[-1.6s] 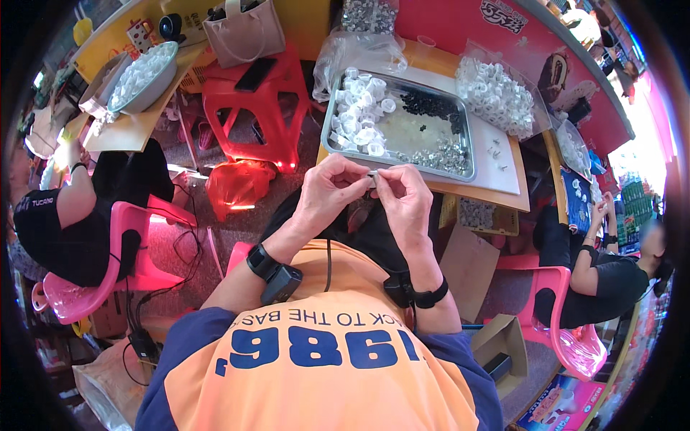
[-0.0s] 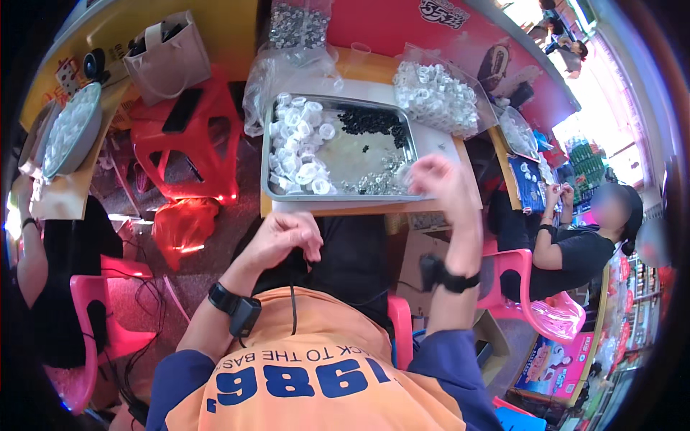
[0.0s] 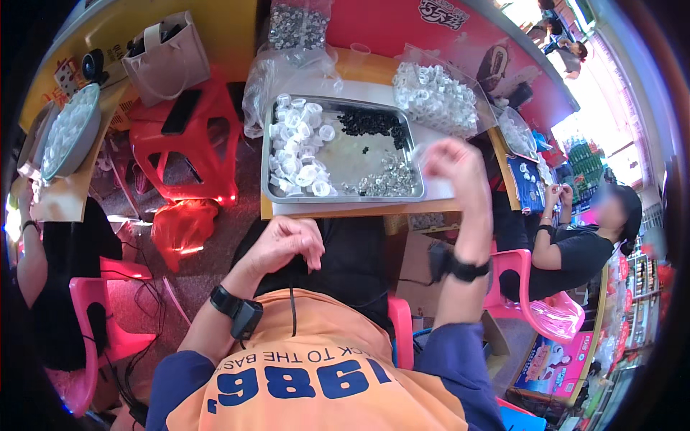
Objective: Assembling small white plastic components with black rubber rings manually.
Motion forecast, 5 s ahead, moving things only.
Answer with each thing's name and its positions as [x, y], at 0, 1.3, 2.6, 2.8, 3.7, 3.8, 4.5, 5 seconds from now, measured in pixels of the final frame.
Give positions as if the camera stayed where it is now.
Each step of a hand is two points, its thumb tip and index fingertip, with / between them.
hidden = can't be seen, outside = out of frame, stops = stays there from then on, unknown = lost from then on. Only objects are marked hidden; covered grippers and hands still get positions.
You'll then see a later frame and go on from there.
white plastic cap: hidden [337, 150] [297, 210] [298, 216] [297, 219] [297, 217] [311, 178] [349, 178]
white plastic cap: hidden hidden [368, 151] [338, 150] stops
small metal pin: hidden hidden hidden hidden hidden [385, 165] [386, 157] [364, 174]
left hand: [308, 238]/[315, 251] [295, 210]/[307, 227] [290, 213]/[295, 201] [288, 216]/[296, 206] [285, 215]/[296, 208] [284, 215]/[295, 206] [294, 164]/[309, 163] [344, 165]/[354, 166]
right hand: [429, 156]/[425, 154] [344, 148]/[338, 143] [363, 170]/[365, 163] [382, 156]/[387, 139] [390, 161]/[391, 159] [389, 164]/[391, 162] [393, 155]/[389, 150] [377, 171]/[373, 162]

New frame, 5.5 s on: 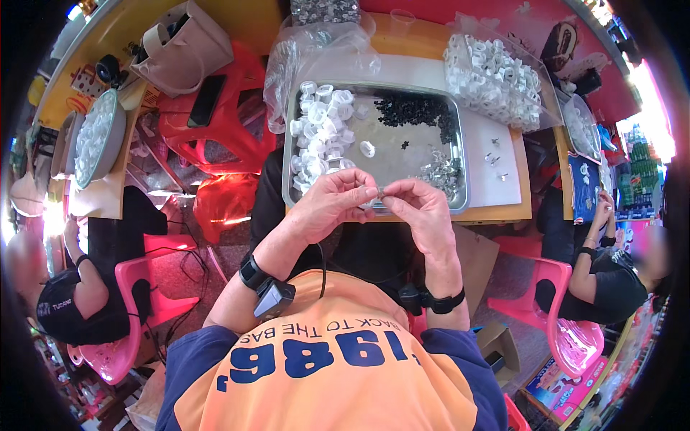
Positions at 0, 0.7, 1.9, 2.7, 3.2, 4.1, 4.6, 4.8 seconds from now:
white plastic cap: [370, 201] [363, 208] [358, 198] [356, 194] [347, 196] [348, 198] [352, 201] [354, 203]
small metal pin: [381, 194] [374, 201] [359, 195] hidden hidden hidden hidden hidden
small black rubber ring: hidden hidden hidden hidden [412, 141] [411, 159] [405, 173] [402, 178]
left hand: [369, 187]/[371, 187] [365, 190]/[368, 198] [342, 189]/[359, 184] [340, 185]/[358, 183] [330, 183]/[344, 178] [329, 189]/[349, 182] [334, 190]/[354, 185] [335, 190]/[355, 186]
right hand: [387, 198]/[385, 188] [382, 204]/[383, 196] [366, 207]/[370, 200] [359, 211]/[360, 196] [416, 142]/[415, 138] [413, 163]/[411, 151] [411, 177]/[406, 168] [409, 180]/[405, 171]

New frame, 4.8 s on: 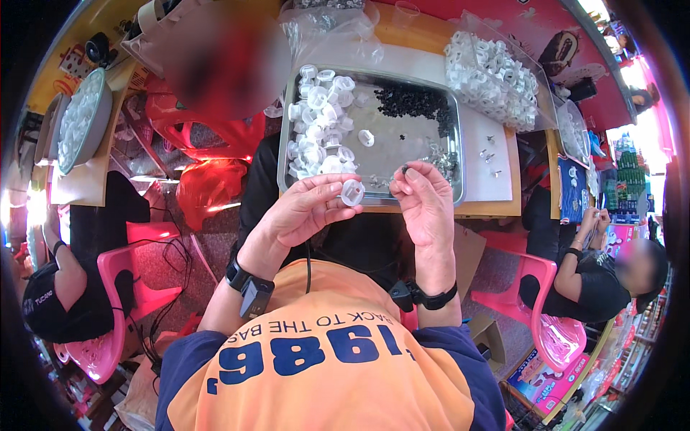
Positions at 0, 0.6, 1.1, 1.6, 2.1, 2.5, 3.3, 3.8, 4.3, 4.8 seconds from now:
white plastic cap: [353, 193] [352, 196] [353, 197] [351, 198] [353, 199] [350, 202] [357, 186] [356, 187] [360, 190] [475, 97]
small black rubber ring: [404, 170] [392, 175] [367, 187] hidden hidden hidden [355, 184] hidden hidden hidden
left hand: [335, 179]/[354, 176] [335, 185]/[355, 181] [336, 181]/[355, 183] [335, 183]/[351, 183] [337, 185]/[355, 185] [336, 187]/[351, 187] [345, 191]/[348, 180] [343, 197]/[347, 189] [343, 202]/[348, 192] [319, 185]/[322, 175]
right hand: [411, 172]/[408, 163] [398, 180]/[396, 169] [372, 190]/[373, 184] [352, 195]/[358, 188] [352, 196]/[358, 190] [347, 200]/[353, 193] [357, 191]/[363, 184] [357, 197]/[367, 197] [362, 198]/[371, 201] [485, 101]/[484, 94]

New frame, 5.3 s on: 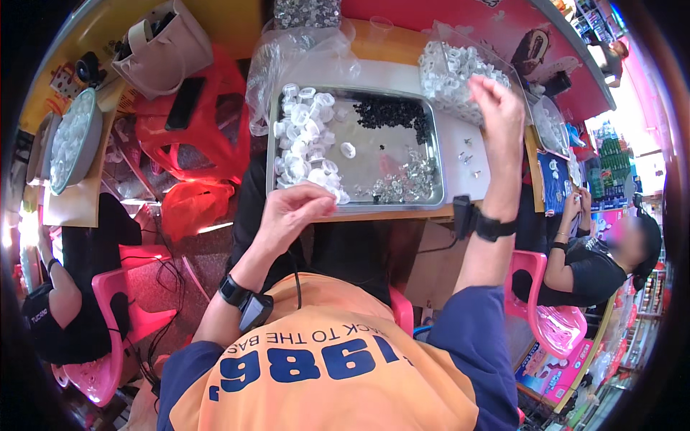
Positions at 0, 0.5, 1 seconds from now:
left hand: [321, 194]/[327, 198] [373, 282]/[382, 273] [169, 314]/[186, 285]

